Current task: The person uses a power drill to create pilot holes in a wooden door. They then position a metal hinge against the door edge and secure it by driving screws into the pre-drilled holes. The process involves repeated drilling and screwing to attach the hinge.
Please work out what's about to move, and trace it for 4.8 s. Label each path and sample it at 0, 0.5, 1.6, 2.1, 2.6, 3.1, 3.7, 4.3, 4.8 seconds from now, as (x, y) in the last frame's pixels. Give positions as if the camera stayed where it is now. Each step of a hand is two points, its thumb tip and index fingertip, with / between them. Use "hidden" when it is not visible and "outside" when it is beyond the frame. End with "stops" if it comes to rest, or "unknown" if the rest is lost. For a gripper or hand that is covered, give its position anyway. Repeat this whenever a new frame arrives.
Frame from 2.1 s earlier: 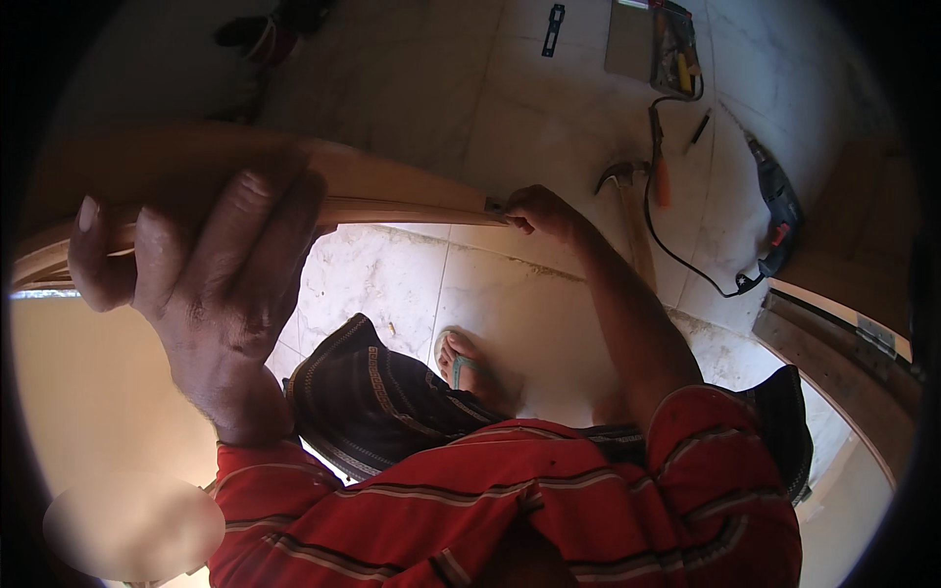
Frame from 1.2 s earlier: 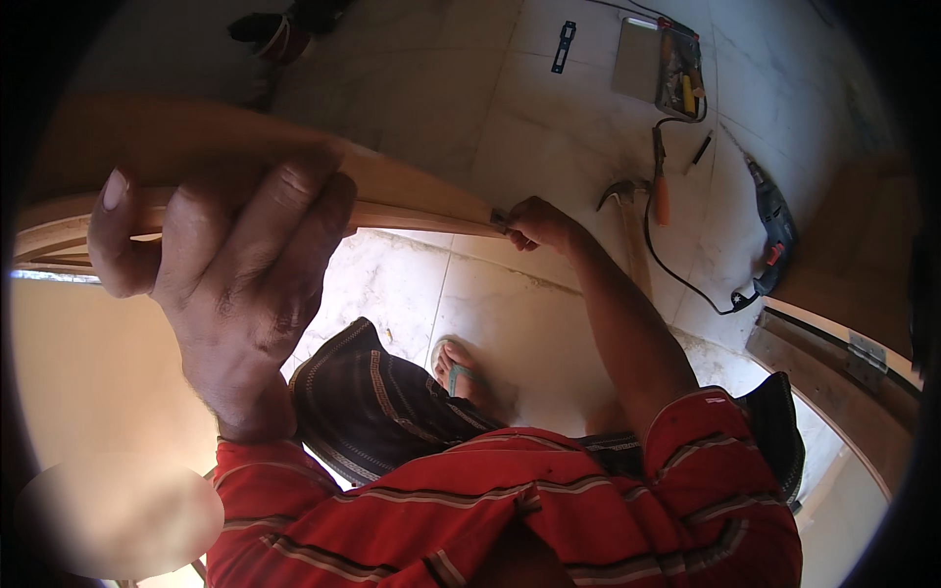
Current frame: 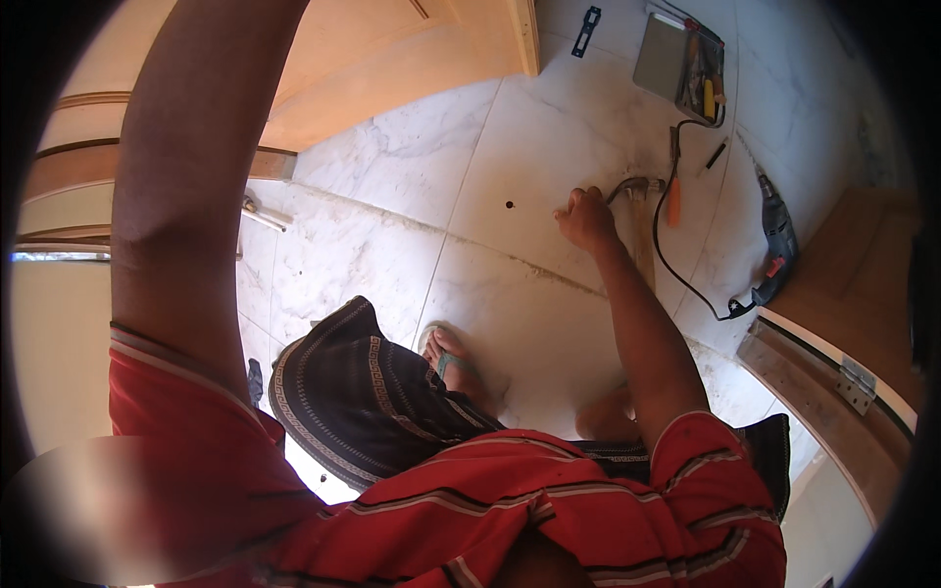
corded power drill: (776, 235) (776, 235) (785, 200) (536, 370) (493, 318) (483, 285) (480, 278) stops
right hand: (557, 214)/(573, 207) (727, 212)/(742, 217) (792, 240)/(807, 192) (510, 495)/(646, 351) (461, 334)/(548, 278) (456, 292)/(524, 251) (448, 280)/(526, 241) (450, 281)/(524, 242) (441, 265)/(520, 230)

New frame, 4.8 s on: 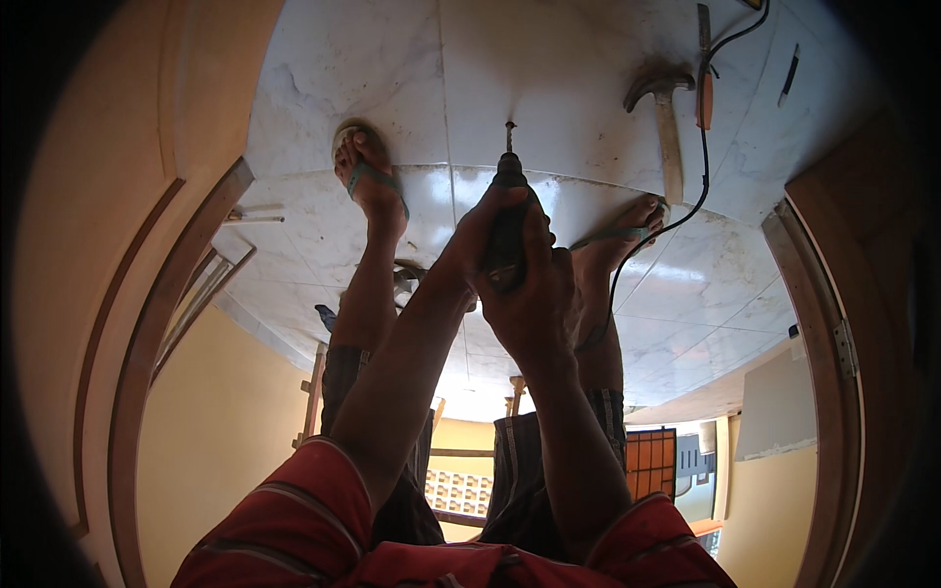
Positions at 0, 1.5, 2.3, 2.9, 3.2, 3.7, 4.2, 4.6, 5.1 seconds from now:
right hand: (475, 271)/(539, 206) (483, 257)/(547, 197) (487, 262)/(549, 199) (485, 263)/(552, 200) (479, 260)/(547, 197) (486, 257)/(551, 194) (483, 259)/(549, 195) (482, 256)/(550, 197) (493, 262)/(552, 200)

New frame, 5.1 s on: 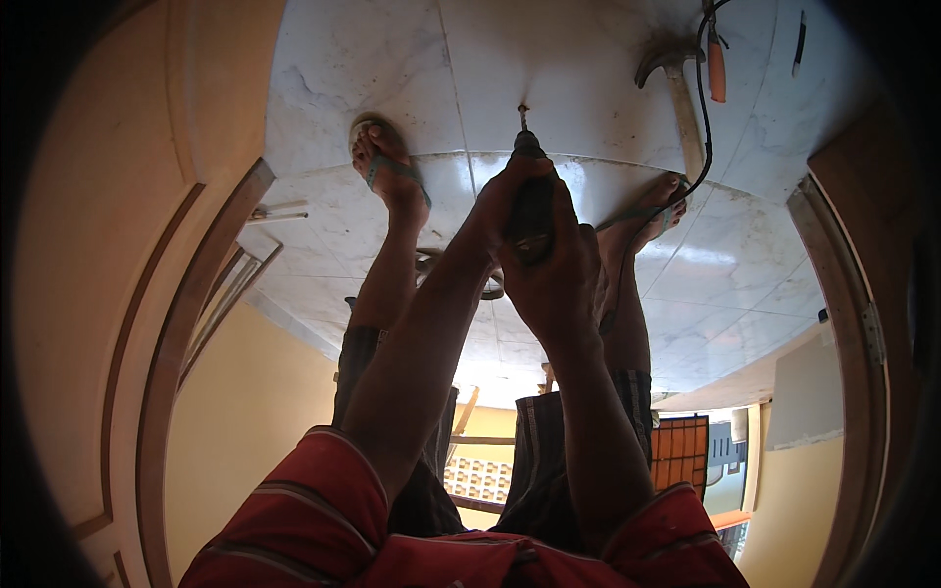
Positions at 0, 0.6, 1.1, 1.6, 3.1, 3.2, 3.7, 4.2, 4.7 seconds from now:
corded power drill: (531, 207) (525, 203) (519, 205) (523, 204) (573, 195) (562, 178) (526, 123) (523, 151) (499, 240)
left hand: (544, 163)/(553, 177) (538, 155)/(555, 176) (524, 155)/(553, 180) (534, 157)/(551, 173) (547, 174)/(572, 169) (531, 151)/(556, 147) (487, 102)/(484, 97) (487, 132)/(487, 125) (433, 177)/(445, 188)
right hand: (509, 246)/(566, 181) (501, 241)/(561, 176) (500, 238)/(558, 175) (504, 242)/(560, 175) (591, 242)/(607, 191) (584, 217)/(594, 178) (527, 124)/(532, 125) (528, 162)/(532, 151) (506, 306)/(528, 235)

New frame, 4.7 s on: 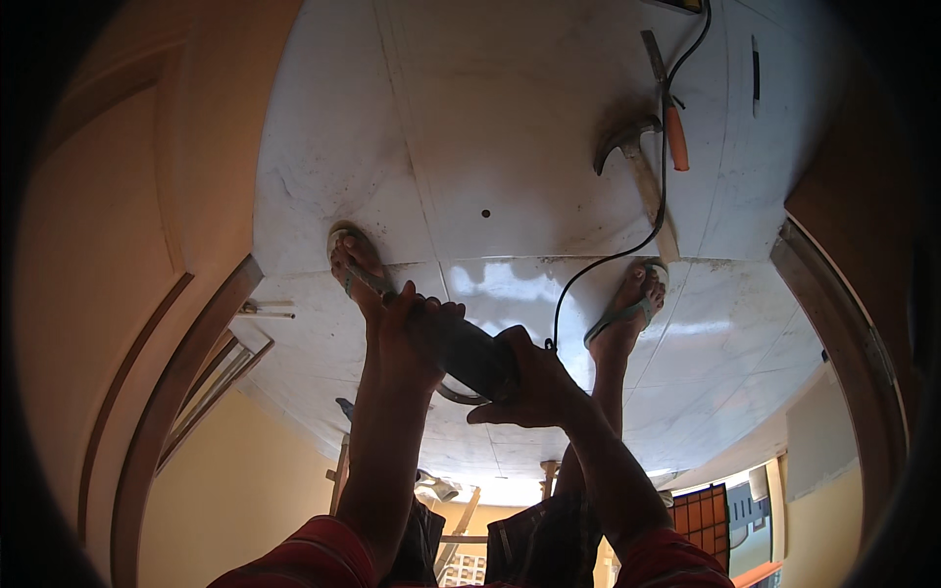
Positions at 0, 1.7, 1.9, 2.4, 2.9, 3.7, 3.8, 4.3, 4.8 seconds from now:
wooden panel door: (125, 220) (149, 183) (168, 234) (105, 373) (235, 440) (270, 443) (272, 444) (271, 456) (274, 465)
corded power drill: (463, 350) (786, 78) (772, 65) (797, 126) stops
right hand: (476, 414)/(498, 342) (750, 61)/(788, 76) (742, 54)/(780, 68) (612, 125)/(606, 112) (495, 197)/(488, 202) (509, 219)/(503, 223) (515, 232)/(510, 233) (495, 229)/(494, 224) (498, 237)/(494, 232)

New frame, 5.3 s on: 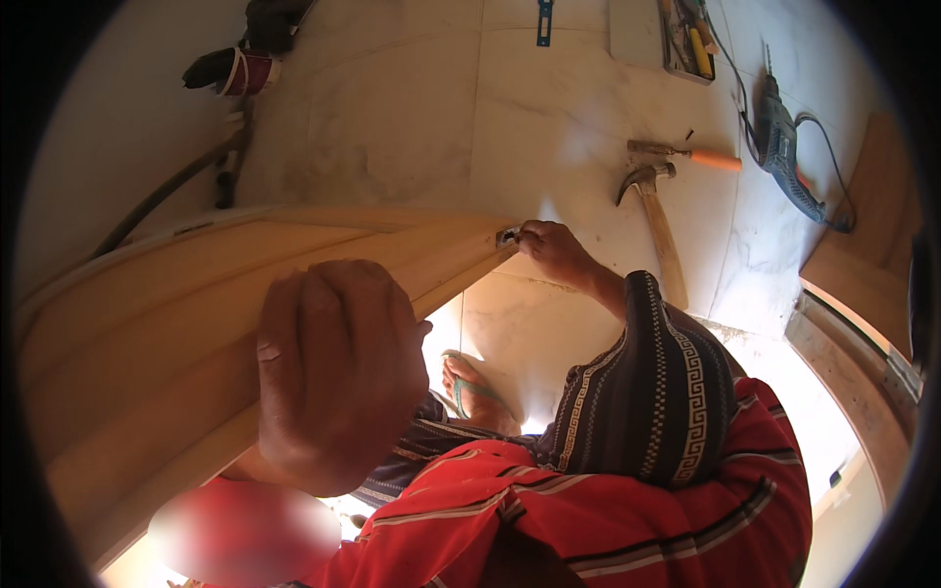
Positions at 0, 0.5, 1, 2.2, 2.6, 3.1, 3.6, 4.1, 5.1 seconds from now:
wooden panel door: (243, 323) (237, 325) (248, 331) (253, 318) (250, 321) (256, 318) (261, 324) (261, 314) (261, 316)
left hand: (382, 315)/(341, 283) (486, 413)/(470, 397) (463, 289)/(462, 266) (450, 290)/(461, 275) (451, 289)/(469, 276) (457, 292)/(470, 272) (453, 286)/(459, 268) (458, 285)/(457, 267) (446, 289)/(460, 287)
right hand: (518, 244)/(517, 244) (523, 255)/(521, 251) (520, 252)/(522, 248) (517, 248)/(520, 245) (516, 249)/(519, 247) (495, 237)/(500, 245) (545, 204)/(550, 210) (506, 239)/(513, 249) (510, 242)/(517, 245)

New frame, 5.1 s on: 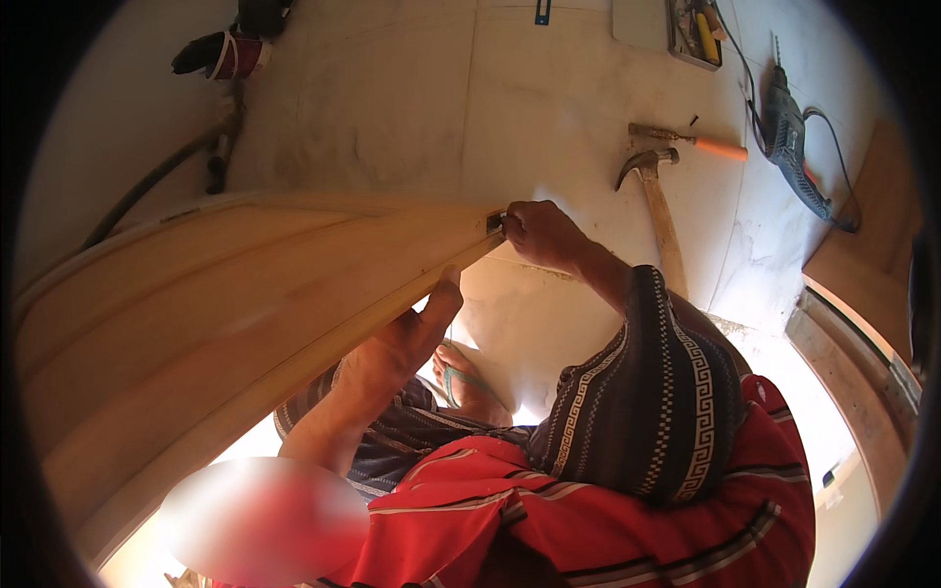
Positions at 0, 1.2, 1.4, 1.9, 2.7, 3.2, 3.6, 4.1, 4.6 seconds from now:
wooden panel door: (243, 301) (234, 303) (233, 305) (234, 305) (239, 213) (223, 140) (250, 147) (227, 158) (227, 104)
left hand: (436, 275)/(452, 273) (464, 269)/(457, 255) (462, 267)/(456, 252) (464, 273)/(464, 274) (470, 191)/(457, 195) (461, 258)/(432, 213) (441, 413)/(427, 383) (316, 197)/(244, 138) (321, 159)/(279, 106)
right hand: (508, 227)/(515, 230) (506, 223)/(512, 223) (500, 228)/(501, 219) (511, 228)/(514, 217) (568, 186)/(564, 183) (568, 193)/(563, 187) (572, 172)/(567, 162) (747, 136)/(801, 122) (747, 140)/(792, 103)

